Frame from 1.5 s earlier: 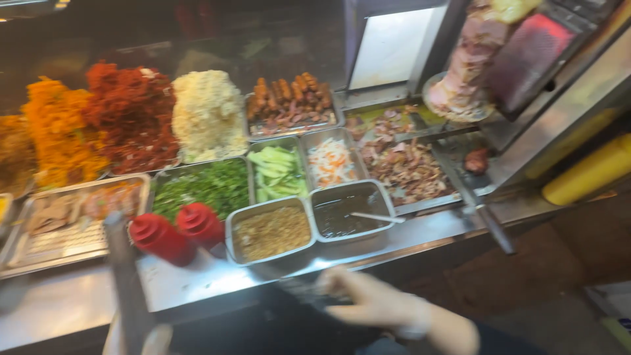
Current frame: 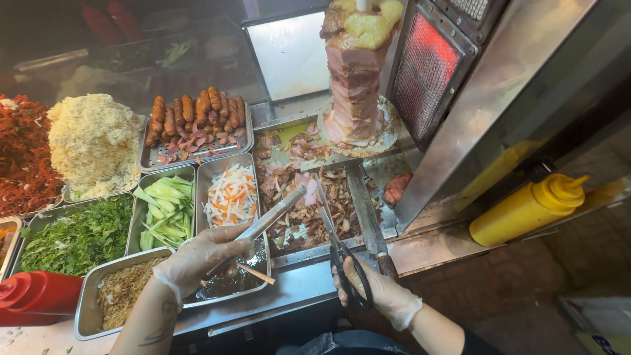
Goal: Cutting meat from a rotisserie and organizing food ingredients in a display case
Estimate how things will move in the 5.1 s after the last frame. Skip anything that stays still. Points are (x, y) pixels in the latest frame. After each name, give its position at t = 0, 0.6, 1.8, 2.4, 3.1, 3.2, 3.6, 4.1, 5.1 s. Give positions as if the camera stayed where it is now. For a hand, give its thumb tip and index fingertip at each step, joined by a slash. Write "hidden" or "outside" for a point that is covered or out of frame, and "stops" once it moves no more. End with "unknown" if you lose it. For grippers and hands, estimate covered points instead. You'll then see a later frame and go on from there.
metal tongs: (264, 221) (269, 223) (269, 229) (270, 228) (249, 191) (248, 193) (272, 213) (279, 222) (266, 181)
black-handled scissors: (339, 250) (342, 252) (351, 257) (351, 253) (350, 249) (345, 254) (333, 240) (333, 239) (352, 245)
pink meat slice: (311, 191) (319, 196) (318, 205) hidden hidden hidden hidden hidden hidden
left hand: (252, 245)/(259, 243) (255, 248)/(267, 241) (255, 249)/(257, 255) (253, 248)/(259, 251) (237, 209)/(237, 211) (240, 210)/(239, 203) (259, 235)/(258, 249) (265, 239)/(272, 241) (262, 202)/(252, 199)
right hand: (349, 258)/(332, 271) (357, 262)/(337, 283) (357, 260)/(349, 279) (358, 262)/(351, 275) (367, 261)/(344, 279) (363, 265)/(340, 283) (347, 250)/(326, 270) (349, 259)/(323, 266) (372, 261)/(343, 276)

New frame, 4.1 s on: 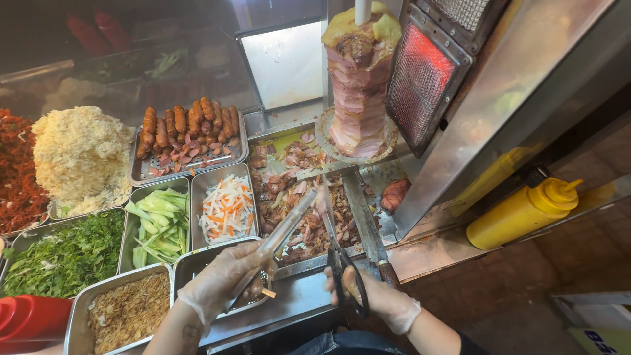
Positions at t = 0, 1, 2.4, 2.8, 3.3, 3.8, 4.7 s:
metal tongs: (279, 234) (264, 193) (284, 241) (275, 241) (278, 245) (246, 199) (275, 232)
black-handled scissors: (336, 251) (356, 256) (343, 263) (351, 264) (352, 263) (349, 263) (345, 260)
left hand: (265, 253)/(272, 254) (261, 214)/(249, 211) (272, 262)/(284, 258) (268, 260)/(271, 270) (270, 266)/(284, 257) (246, 214)/(246, 208) (271, 254)/(275, 256)
right hand: (352, 270)/(324, 278) (374, 272)/(345, 287) (359, 278)/(334, 289) (365, 278)/(342, 289) (366, 276)/(346, 292) (366, 278)/(339, 292) (357, 278)/(333, 284)

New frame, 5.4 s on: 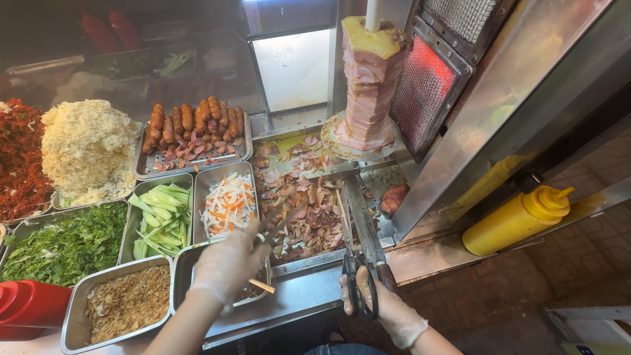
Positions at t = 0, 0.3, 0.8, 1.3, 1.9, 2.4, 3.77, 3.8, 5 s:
metal tongs: (268, 225) (275, 188) (263, 211) (265, 230) (276, 234) (260, 205) (268, 176) (271, 178) (232, 220)
black-handled scissors: (353, 257) (350, 261) (336, 269) (340, 259) (337, 257) (318, 237) (319, 215) (318, 216) (314, 220)
pink meat slice: hidden hidden (309, 184) (310, 200) (319, 208) hidden hidden hidden hidden
left hand: (267, 245)/(258, 234) (274, 202)/(266, 205) (252, 233)/(262, 236) (250, 254)/(250, 262) (260, 255)/(274, 251) (257, 224)/(246, 218) (267, 193)/(259, 192) (269, 194)/(263, 192) (229, 246)/(224, 231)
right hand: (365, 266)/(337, 287) (364, 272)/(335, 289) (352, 282)/(323, 291) (357, 276)/(327, 285) (355, 274)/(328, 283) (346, 231)/(308, 264) (343, 200)/(315, 219) (343, 203)/(320, 221) (339, 204)/(308, 233)

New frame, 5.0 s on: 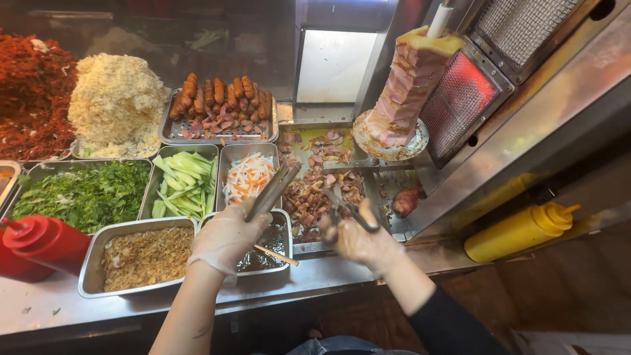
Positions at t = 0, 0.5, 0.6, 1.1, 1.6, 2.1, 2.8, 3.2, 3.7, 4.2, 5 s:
metal tongs: (270, 194) (256, 203) (251, 201) (237, 192) (238, 190) (257, 176) (271, 156) (275, 154) (294, 148) (301, 158) (303, 211)
black-handled scissors: (341, 208) (328, 224) (342, 231) (337, 227) (339, 218) (322, 201) (341, 214) (342, 212) (346, 222) (371, 242) (369, 244)
left hand: (268, 217)/(258, 204) (255, 228)/(254, 208) (250, 228)/(248, 209) (233, 223)/(231, 207) (235, 216)/(232, 202) (255, 201)/(249, 185) (269, 177)/(256, 168) (276, 170)/(260, 167) (287, 169)/(280, 165) (293, 173)/(291, 178) (292, 221)/(292, 229)
right hand: (366, 197)/(336, 218) (346, 211)/(328, 233) (363, 219)/(346, 243) (347, 208)/(332, 244) (355, 206)/(332, 236) (343, 190)/(316, 220) (361, 198)/(333, 229) (359, 195)/(334, 223) (367, 208)/(350, 231) (394, 240)/(363, 274) (382, 240)/(367, 270)

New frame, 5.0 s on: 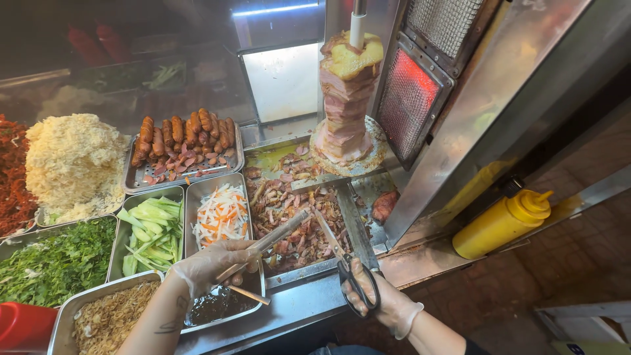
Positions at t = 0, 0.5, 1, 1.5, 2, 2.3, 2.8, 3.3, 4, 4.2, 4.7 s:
metal tongs: (268, 241) (266, 247) (263, 248) (266, 248) (267, 247) (257, 246) (245, 233) (228, 240) (225, 243) stops
black-handled scissors: (344, 262) (341, 262) (340, 264) (340, 270) (341, 268) (351, 263) (343, 264) (319, 257) (324, 253) (312, 263) (301, 264)
left hand: (257, 255)/(260, 262) (256, 260)/(266, 262) (251, 262)/(265, 261) (250, 264)/(264, 264) (250, 263)/(260, 265) (245, 259)/(255, 260) (234, 256)/(222, 249) (217, 265)/(206, 258) (214, 273)/(205, 262) stops
right hand: (356, 257)/(346, 290) (349, 266)/(338, 293) (347, 271)/(336, 294) (357, 275)/(329, 297) (359, 274)/(329, 301) (372, 261)/(346, 299) (365, 249)/(334, 294) (345, 241)/(317, 280) (345, 242)/(334, 273) (335, 243)/(300, 290) (324, 247)/(300, 287)

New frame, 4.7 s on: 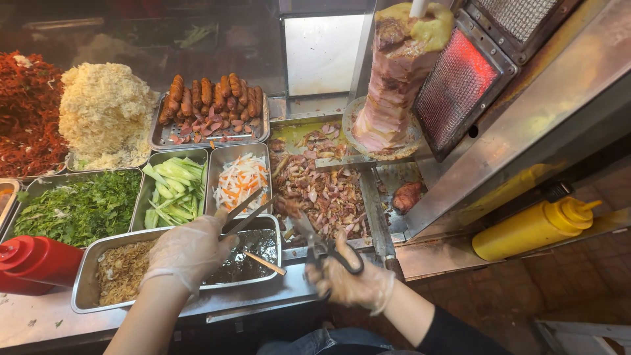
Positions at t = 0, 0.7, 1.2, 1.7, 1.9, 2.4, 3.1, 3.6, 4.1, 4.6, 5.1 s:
metal tongs: (244, 211) (275, 168) (288, 169) (300, 155) (313, 154) (299, 208) (279, 218) (277, 216) (285, 208) (277, 171) (282, 172)
black-handled scissors: (318, 244) (350, 222) (361, 233) (355, 244) (360, 245) (352, 251) (346, 241) (339, 239) (337, 236) (347, 245) (337, 233)
left hand: (233, 239)/(224, 226) (270, 183)/(253, 184) (279, 185)/(281, 183) (299, 174)/(293, 172) (314, 170)/(313, 172) (289, 220)/(294, 218) (274, 224)/(274, 231) (273, 225)/(277, 232) (277, 223)/(278, 219) (265, 185)/(261, 187) (279, 191)/(263, 191)
right hand: (343, 230)/(316, 266) (370, 210)/(340, 242) (382, 223)/(371, 253) (376, 235)/(356, 269) (381, 240)/(361, 271) (372, 250)/(335, 292) (360, 231)/(346, 267) (354, 232)/(339, 267) (349, 230)/(331, 266) (367, 237)/(344, 259) (367, 225)/(326, 266)

